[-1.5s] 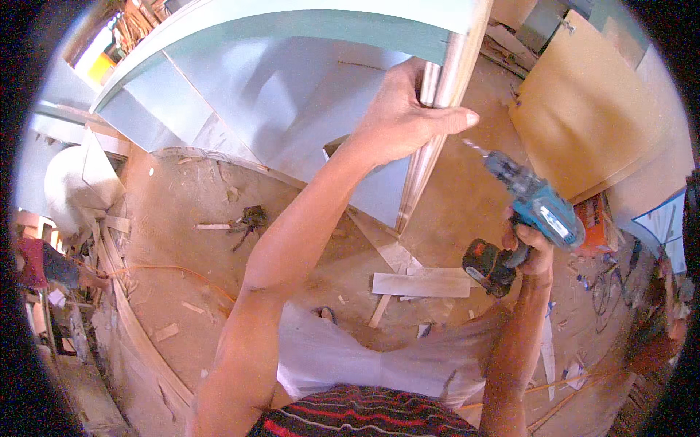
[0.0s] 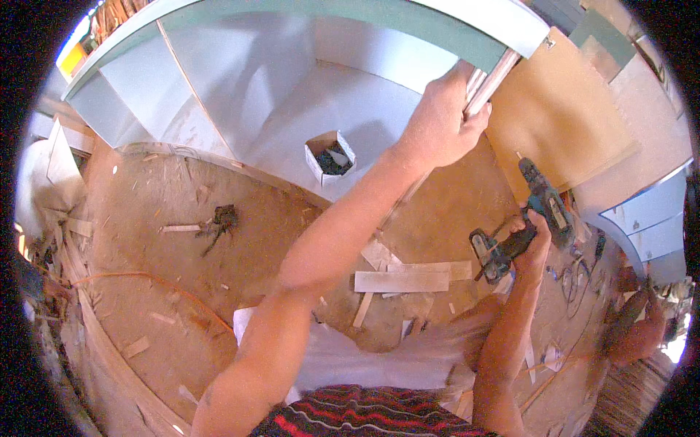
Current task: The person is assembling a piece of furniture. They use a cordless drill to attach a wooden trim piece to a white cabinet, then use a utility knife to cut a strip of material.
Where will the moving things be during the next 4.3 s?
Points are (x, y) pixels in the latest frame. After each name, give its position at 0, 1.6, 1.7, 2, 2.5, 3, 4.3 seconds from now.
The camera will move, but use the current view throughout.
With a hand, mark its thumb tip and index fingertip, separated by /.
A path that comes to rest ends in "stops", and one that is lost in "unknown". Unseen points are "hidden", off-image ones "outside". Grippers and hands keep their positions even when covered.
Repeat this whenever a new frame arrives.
left hand: (490, 105)/(474, 88) (397, 226)/(383, 197) (389, 231)/(377, 207) (383, 220)/(380, 203) (385, 220)/(386, 200) (388, 222)/(387, 198) (329, 158)/(332, 150)

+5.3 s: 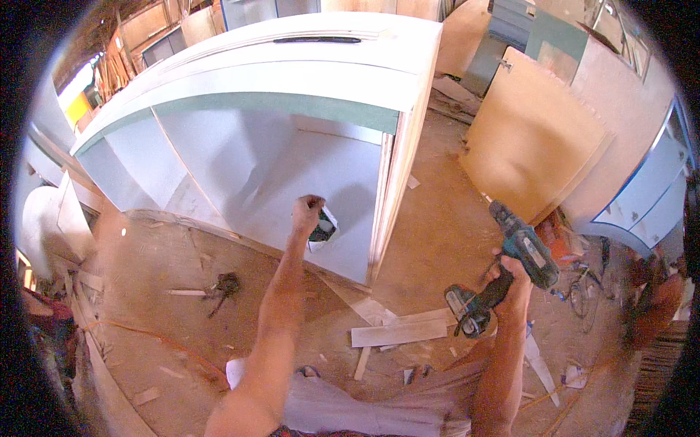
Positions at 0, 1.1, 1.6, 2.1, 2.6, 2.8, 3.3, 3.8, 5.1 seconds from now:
teal and black cordless drill: (518, 258) (480, 292) (463, 292) (512, 284) (526, 236) (516, 211) (507, 200) (508, 192) (503, 192)
small metal screw: hidden (401, 207) (390, 208) (432, 184) (443, 151) (421, 140) (403, 139) (398, 141) (398, 141)
left hand: (321, 203)/(320, 202) (382, 196)/(393, 185) (373, 197)/(386, 189) (372, 200)/(368, 183) (390, 158)/(383, 146) (385, 152)/(380, 140) (384, 156)/(381, 141) (380, 161)/(378, 137) (389, 161)/(387, 141)
right hand: (508, 257)/(503, 250) (455, 314)/(454, 284) (437, 311)/(436, 275) (499, 315)/(481, 287) (516, 256)/(495, 239) (511, 230)/(491, 210) (498, 220)/(479, 193) (498, 214)/(480, 200) (489, 214)/(475, 195)

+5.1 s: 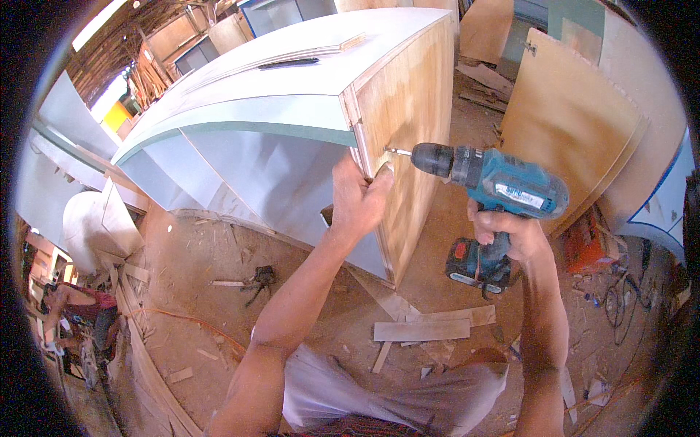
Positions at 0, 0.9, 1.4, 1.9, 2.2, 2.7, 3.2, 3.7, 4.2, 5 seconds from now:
teal and black cordless drill: (503, 194) (501, 196) (504, 192) (498, 191) (542, 235) (500, 275) (502, 274) (495, 273) (496, 271) (497, 279)
left hand: (387, 169)/(385, 149) (386, 169)/(384, 148) (386, 169)/(384, 147) (392, 168)/(386, 147) (404, 206)/(397, 157) (402, 213)/(398, 168) (409, 172)/(398, 136) (404, 179)/(395, 136) (396, 186)/(396, 146) (412, 230)/(407, 188)
right hand: (484, 219)/(476, 198) (478, 221)/(474, 197) (479, 218)/(477, 200) (481, 213)/(474, 194) (524, 247)/(522, 231) (492, 270)/(490, 269) stops

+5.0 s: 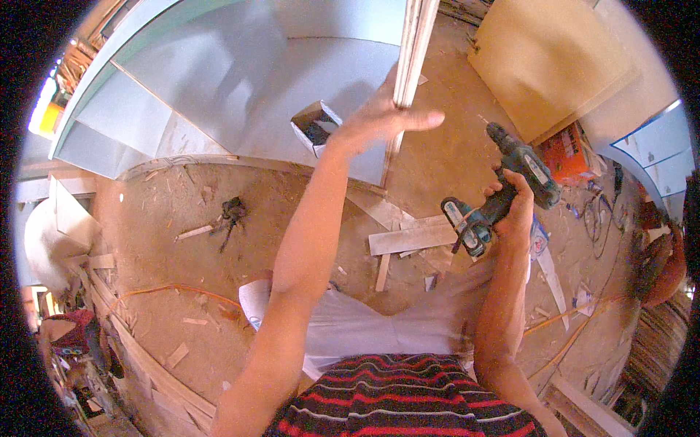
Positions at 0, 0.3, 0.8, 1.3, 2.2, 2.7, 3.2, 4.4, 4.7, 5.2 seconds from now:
teal and black cordless drill: (514, 178) (523, 182) (519, 181) (514, 178) (518, 181) (524, 180) (516, 174) (500, 202) (501, 202) (566, 130)
small metal screw: hidden hidden hidden hidden hidden hidden hidden (409, 123) (416, 117) (444, 27)
left hand: (435, 120)/(413, 78) (412, 159)/(397, 133) (393, 154)/(385, 146) (440, 97)/(416, 50) (363, 59)/(359, 56) (328, 138)/(330, 133) (315, 136)/(315, 134) (397, 114)/(405, 116) (407, 108)/(414, 113) (450, 32)/(456, 31)
right hand: (508, 170)/(504, 168) (513, 177)/(510, 172) (511, 172)/(505, 172) (503, 175)/(500, 169) (507, 176)/(504, 171) (516, 179)/(514, 173) (507, 172)/(503, 167) (477, 223)/(472, 193) (478, 221)/(478, 197) (559, 151)/(535, 121)

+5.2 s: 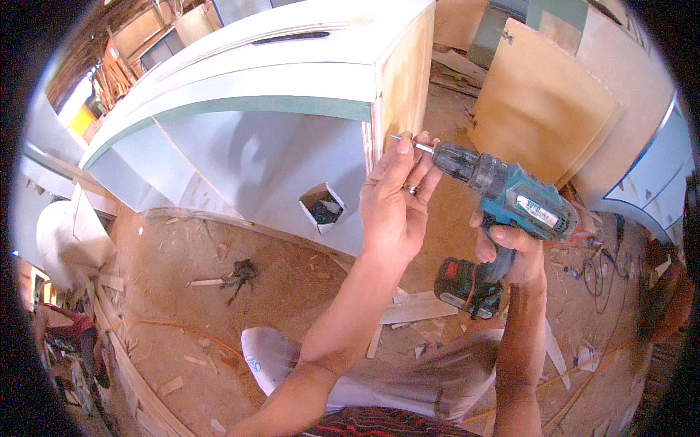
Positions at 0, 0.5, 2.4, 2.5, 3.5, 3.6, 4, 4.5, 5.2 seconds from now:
teal and black cordless drill: (512, 210) (515, 202) (509, 194) (510, 195) (507, 189) (507, 189) (516, 231) (490, 267) (483, 263)
left hand: (400, 143)/(409, 138) (399, 146)/(406, 140) (389, 165)/(378, 135) (390, 166)/(378, 136) (390, 164)/(380, 133) (390, 164)/(379, 132) (387, 186)/(385, 160) (384, 225)/(379, 195) (387, 234)/(384, 219)
right hand: (500, 231)/(486, 205) (504, 224)/(491, 190) (486, 224)/(483, 209) (485, 223)/(483, 209) (484, 214)/(485, 190) (483, 213)/(484, 189) (496, 249)/(494, 225) (479, 266)/(480, 262) (474, 262)/(473, 256)

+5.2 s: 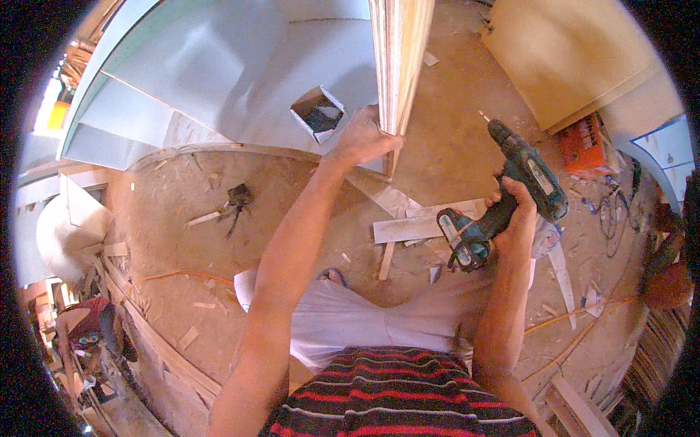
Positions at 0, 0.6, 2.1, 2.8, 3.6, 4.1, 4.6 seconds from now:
teal and black cordless drill: (516, 182) (514, 185) (513, 186) (511, 179) (494, 170) (498, 176) (513, 186)
left hand: (399, 139)/(394, 121) (388, 167)/(390, 145) (401, 167)/(392, 137) (380, 63)/(399, 40) (409, 70)/(404, 43) (429, 63)/(395, 19) (399, 128)/(396, 96)
right hand: (506, 179)/(504, 172) (503, 183)/(500, 177) (498, 185)/(498, 179) (498, 177)/(500, 170) (481, 170)/(482, 163) (484, 175)/(484, 170) (497, 181)/(499, 174)

